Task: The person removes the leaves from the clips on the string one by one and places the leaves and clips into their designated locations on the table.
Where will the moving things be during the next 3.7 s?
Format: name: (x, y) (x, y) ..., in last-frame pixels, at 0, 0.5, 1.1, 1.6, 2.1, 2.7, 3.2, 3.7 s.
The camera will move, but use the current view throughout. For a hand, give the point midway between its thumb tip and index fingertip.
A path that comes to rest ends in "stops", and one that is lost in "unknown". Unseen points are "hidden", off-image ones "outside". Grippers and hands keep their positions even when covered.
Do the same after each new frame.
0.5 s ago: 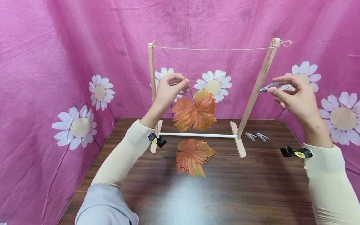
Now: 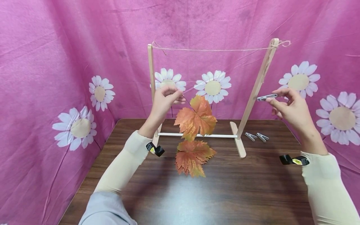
orange maple leaf: (195, 118) (196, 124) (198, 135) (199, 142) (197, 145) (195, 152) stops
gray clothespin: (267, 97) (266, 107) (263, 119) (263, 130) (261, 136) (262, 140) stops
left hand: (185, 91) (178, 102) (178, 118) (178, 129) (175, 135) (173, 140) (173, 143) (173, 147)
right hand: (277, 96) (274, 107) (270, 120) (270, 131) (268, 138) (270, 142) (270, 144) (269, 146)

